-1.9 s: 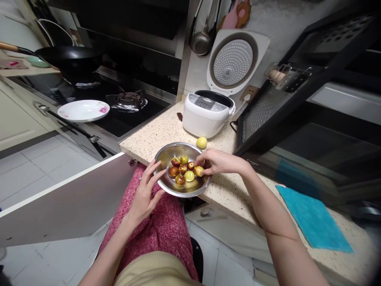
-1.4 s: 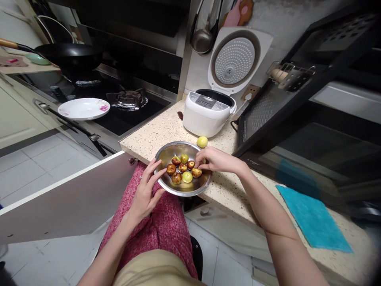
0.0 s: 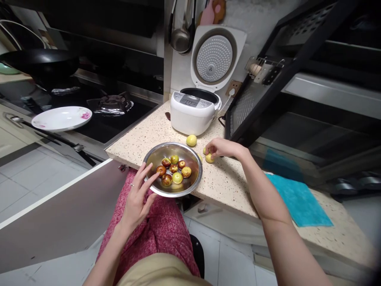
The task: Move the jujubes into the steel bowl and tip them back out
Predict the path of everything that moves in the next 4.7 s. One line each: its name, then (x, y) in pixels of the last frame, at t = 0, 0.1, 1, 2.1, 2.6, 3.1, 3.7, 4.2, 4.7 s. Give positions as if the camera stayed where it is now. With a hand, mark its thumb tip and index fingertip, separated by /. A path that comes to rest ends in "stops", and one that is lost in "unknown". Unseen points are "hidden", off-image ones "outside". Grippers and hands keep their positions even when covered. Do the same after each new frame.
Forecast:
yellow-green jujube: (206, 151) (206, 151) (206, 151) hidden (207, 152) (205, 151) (176, 165) (175, 171) (174, 170)
yellow-green jujube: (210, 158) (211, 159) (214, 164) (184, 172) (187, 170) stops
right hand: (213, 159)/(207, 156) (214, 160)/(208, 156) (216, 167)/(216, 163) (190, 168)/(187, 168) (211, 152)/(206, 147) (207, 154)/(204, 150) (179, 170)/(172, 162) (178, 174)/(172, 166) (178, 172)/(172, 167)

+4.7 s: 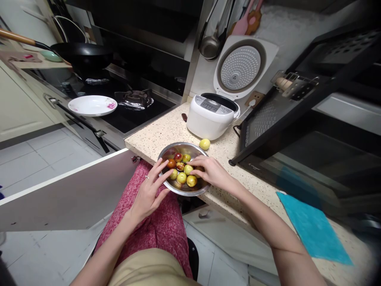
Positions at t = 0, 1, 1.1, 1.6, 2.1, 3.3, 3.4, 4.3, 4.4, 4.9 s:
steel bowl: (185, 169) (186, 169) (185, 169) (186, 168) (189, 168) (195, 167) stops
large pale yellow jujube: (204, 144) (204, 144) (204, 144) (204, 144) (204, 144) (204, 144) (205, 143) (218, 150) (219, 148) (203, 162)
large pale yellow jujube: hidden hidden hidden hidden (211, 153) (196, 159) stops
yellow-green jujube: (188, 169) (200, 170) (200, 170) (200, 170) (200, 170) (200, 170) (200, 170) (200, 170) (200, 170) hidden
left hand: (168, 187)/(174, 171) (168, 186)/(174, 171) (168, 186)/(174, 171) (168, 186)/(174, 171) (171, 187)/(179, 174) (179, 191)/(187, 176) (179, 191)/(187, 176) (180, 192)/(188, 176) (180, 192)/(188, 176) (193, 183)/(197, 164)
right hand: (189, 172)/(184, 166) (215, 149)/(212, 148) (216, 152)/(212, 149) (209, 168)/(205, 163) (209, 160)/(206, 149) (217, 144)/(209, 138) (214, 148)/(204, 141) (218, 156)/(215, 149) (218, 154)/(216, 146) (201, 172)/(203, 158)

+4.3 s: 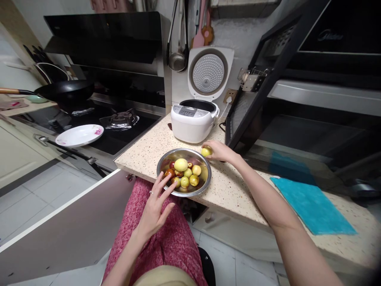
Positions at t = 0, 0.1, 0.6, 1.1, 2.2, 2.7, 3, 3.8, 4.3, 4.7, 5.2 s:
steel bowl: (184, 172) (184, 172) (184, 172) (184, 172) (184, 172) (184, 172) (184, 171) (206, 155) (209, 149) (211, 147) (214, 146)
large pale yellow jujube: (206, 151) (206, 148) (188, 166) (186, 175) (188, 173) (188, 173) (188, 173) (198, 157) (189, 157) (187, 156) (173, 157)
large pale yellow jujube: (181, 164) (181, 164) (181, 164) (181, 164) (181, 164) (181, 164) (181, 164) (193, 151) (190, 148) (187, 150) (189, 160)
left hand: (172, 200)/(176, 183) (172, 200)/(176, 183) (182, 188)/(180, 169) (188, 181)/(188, 169) (184, 180)/(182, 165) (163, 179)/(162, 164) (193, 176)/(186, 155) (204, 158)/(197, 142) (204, 157)/(195, 142) (204, 155)/(195, 141) (204, 158)/(195, 139)
right hand: (206, 157)/(202, 150) (206, 155)/(202, 148) (186, 175)/(186, 162) (188, 172)/(187, 164) (195, 149)/(194, 148) (205, 150)/(206, 160) (204, 155)/(208, 168) (215, 146)/(224, 153) (217, 138)/(222, 142) (218, 134)/(222, 137) (218, 130)/(218, 134)

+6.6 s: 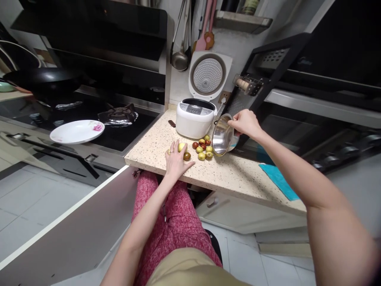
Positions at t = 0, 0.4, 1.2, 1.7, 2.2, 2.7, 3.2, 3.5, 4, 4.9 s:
steel bowl: (224, 135) (231, 146) (208, 175) (207, 173) (197, 176) (200, 176) (201, 178) stops
yellow-green jujube: hidden hidden (222, 150) (222, 150) (216, 150) (203, 160) (200, 168) stops
yellow-brown jujube: (209, 156) (209, 156) (209, 156) (209, 156) (209, 156) (209, 156) (209, 156) (209, 155) (210, 155) (207, 171)
left hand: (196, 161)/(187, 144) (194, 162)/(190, 146) (180, 170)/(184, 158) (196, 196)/(189, 183) (187, 200)/(177, 188) (196, 203)/(184, 192) (200, 208)/(187, 195) stops
right hand: (231, 124)/(233, 127) (243, 137)/(253, 144) (218, 165)/(223, 171) (220, 146)/(221, 150) (214, 153)/(214, 152) (201, 165)/(196, 161) (199, 175)/(194, 169) (211, 150)/(207, 149) (211, 159)/(209, 154) (208, 176)/(202, 172)

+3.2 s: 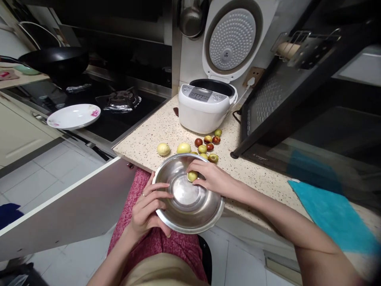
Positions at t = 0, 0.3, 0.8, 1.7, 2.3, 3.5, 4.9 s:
yellow-green jujube: (192, 176) (185, 178) stops
yellow-brown jujube: (213, 158) (213, 158) (213, 158) (201, 181) (200, 183) (197, 187) (197, 187)
small red jujube: (216, 141) (216, 141) (216, 141) (216, 141) (216, 141) (219, 143) (196, 175)
left hand: (172, 239)/(165, 212) (171, 238)/(164, 211) (172, 238)/(165, 211) (175, 237)/(168, 211) (174, 230)/(175, 206) (174, 230)/(172, 209) (175, 229)/(173, 209)
right hand: (192, 183)/(186, 175) (210, 154)/(206, 152) (214, 164)/(212, 157) (203, 187)/(195, 182) (201, 188)/(192, 183) (223, 145)/(214, 135) (202, 174)/(194, 179)

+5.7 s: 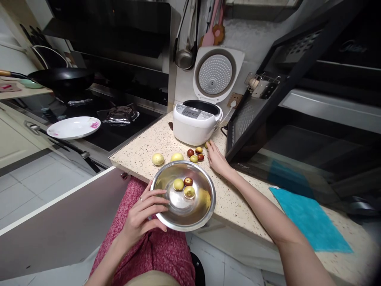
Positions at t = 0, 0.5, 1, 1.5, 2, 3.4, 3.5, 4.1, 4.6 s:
steel bowl: (183, 195) (183, 196) (183, 196) (183, 196) (183, 196) (207, 195) stops
green jujube: (207, 145) (207, 145) (206, 145) (208, 153) (203, 152) (193, 192) stops
green-brown jujube: hidden hidden hidden hidden hidden (183, 165) (183, 165) (179, 162) (176, 160)
left hand: (167, 229)/(168, 211) (168, 229)/(168, 211) (168, 229)/(168, 211) (168, 229)/(168, 211) (168, 229)/(169, 212) (188, 211)/(192, 199) (179, 188)/(187, 181) (183, 168)/(192, 163) (181, 166)/(181, 156)
right hand: (210, 157)/(205, 143) (209, 154)/(207, 139) (207, 153)/(207, 142) (206, 155)/(204, 147) (201, 157)/(199, 151) (209, 170)/(203, 169) (215, 172)/(208, 171) (220, 177)/(210, 177) (219, 177)/(210, 177)

